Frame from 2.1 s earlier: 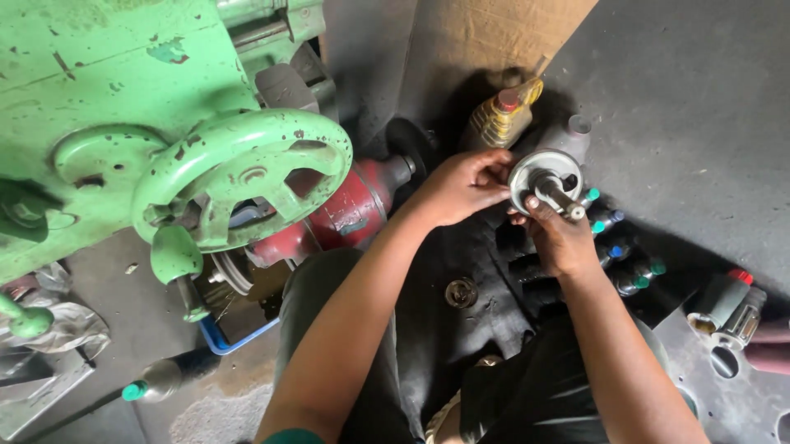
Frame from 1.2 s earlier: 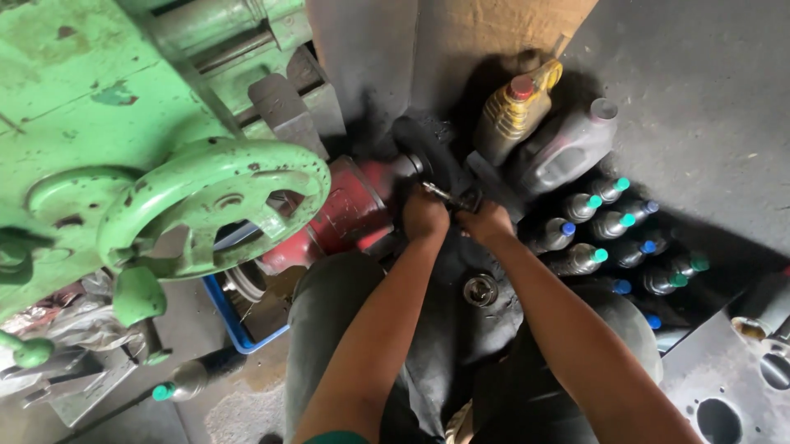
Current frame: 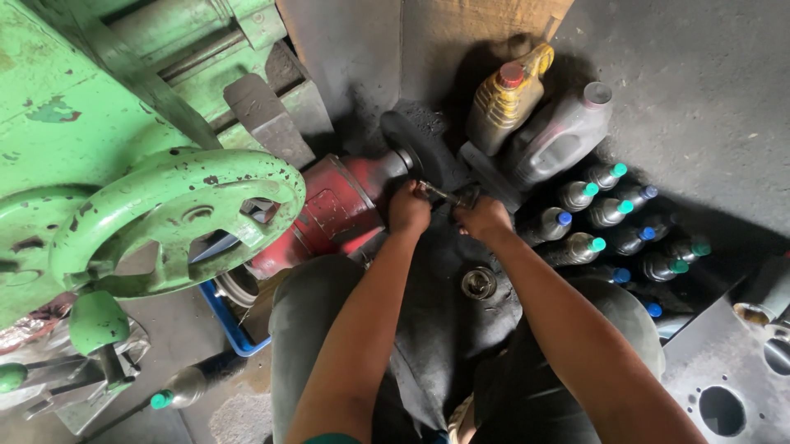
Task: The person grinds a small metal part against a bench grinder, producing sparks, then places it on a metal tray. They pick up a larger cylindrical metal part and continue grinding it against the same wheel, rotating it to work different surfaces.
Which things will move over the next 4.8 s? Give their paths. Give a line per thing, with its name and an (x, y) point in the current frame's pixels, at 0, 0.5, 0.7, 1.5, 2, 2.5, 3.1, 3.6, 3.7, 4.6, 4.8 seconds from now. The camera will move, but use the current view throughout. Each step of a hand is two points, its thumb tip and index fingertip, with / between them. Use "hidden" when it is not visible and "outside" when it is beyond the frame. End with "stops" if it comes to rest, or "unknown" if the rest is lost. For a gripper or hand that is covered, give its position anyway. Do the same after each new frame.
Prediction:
metal shaft with round flange: (453, 199) (458, 197) (457, 190) (445, 195) (462, 183) (455, 175) (446, 168) (448, 160) (448, 158) (443, 149) (442, 148)
left hand: (421, 183)/(421, 187) (429, 192)/(431, 202) (430, 195)/(434, 203) (419, 199)/(422, 204) (435, 193)/(444, 200) (433, 192)/(434, 192) (416, 181)/(427, 189) (418, 179)/(424, 184) (418, 174)/(421, 175) (414, 166)/(417, 167) (413, 166)/(418, 172)
right hand: (456, 212)/(462, 224) (465, 212)/(482, 210) (466, 204)/(480, 198) (456, 202)/(465, 192) (476, 191)/(485, 185) (471, 183)/(477, 181) (461, 177)/(467, 177) (464, 168)/(471, 167) (465, 168)/(471, 166) (462, 161)/(472, 149) (460, 160)/(471, 147)

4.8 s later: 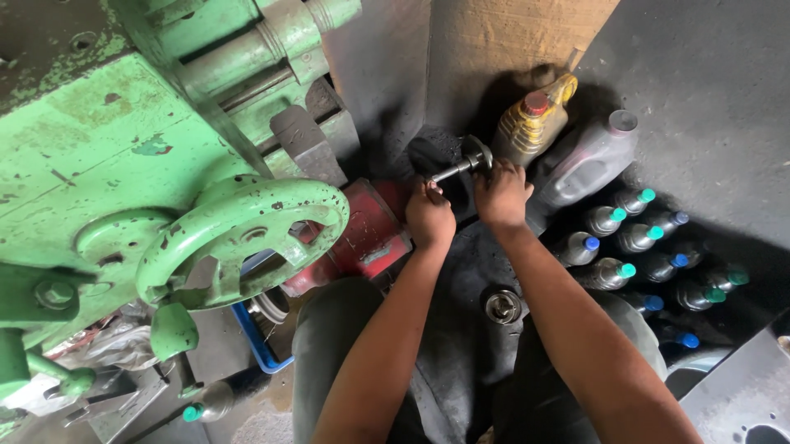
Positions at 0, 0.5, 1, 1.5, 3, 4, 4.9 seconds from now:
metal shaft with round flange: (462, 165) (474, 190) (475, 206) (463, 212) (466, 207) (456, 218) (478, 211)
left hand: (433, 182)/(437, 188) (442, 186)/(442, 200) (446, 188)/(449, 214) (435, 200)/(437, 206) (444, 220)/(450, 224) (433, 212)/(439, 215) (447, 221)/(452, 224)
right hand: (478, 177)/(489, 164) (486, 194)/(500, 194) (481, 209)/(488, 215) (472, 220)/(482, 233) (477, 212)/(492, 208) (468, 223)/(477, 236) (489, 217)/(503, 205)

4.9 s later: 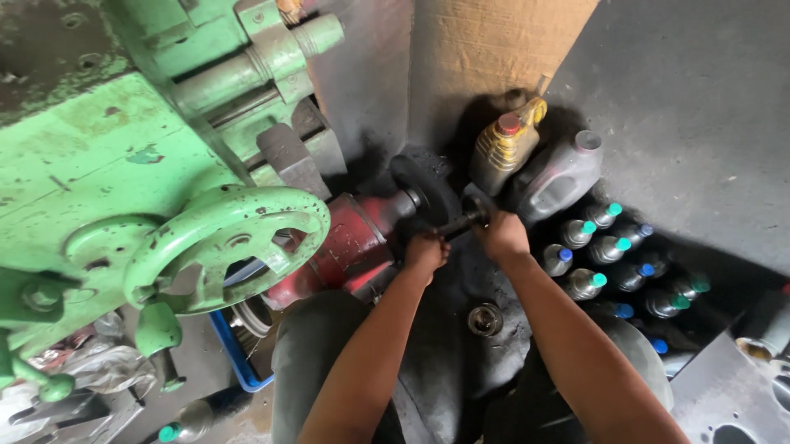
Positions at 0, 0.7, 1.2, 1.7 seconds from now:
metal shaft with round flange: (463, 222) (453, 206) (455, 217) (461, 235)
left hand: (435, 233)/(439, 236) (423, 211)/(428, 217) (431, 220)/(438, 238) (451, 247)/(442, 242)
right hand: (472, 227)/(486, 216) (463, 213)/(474, 203) (465, 220)/(477, 207) (467, 243)/(475, 233)

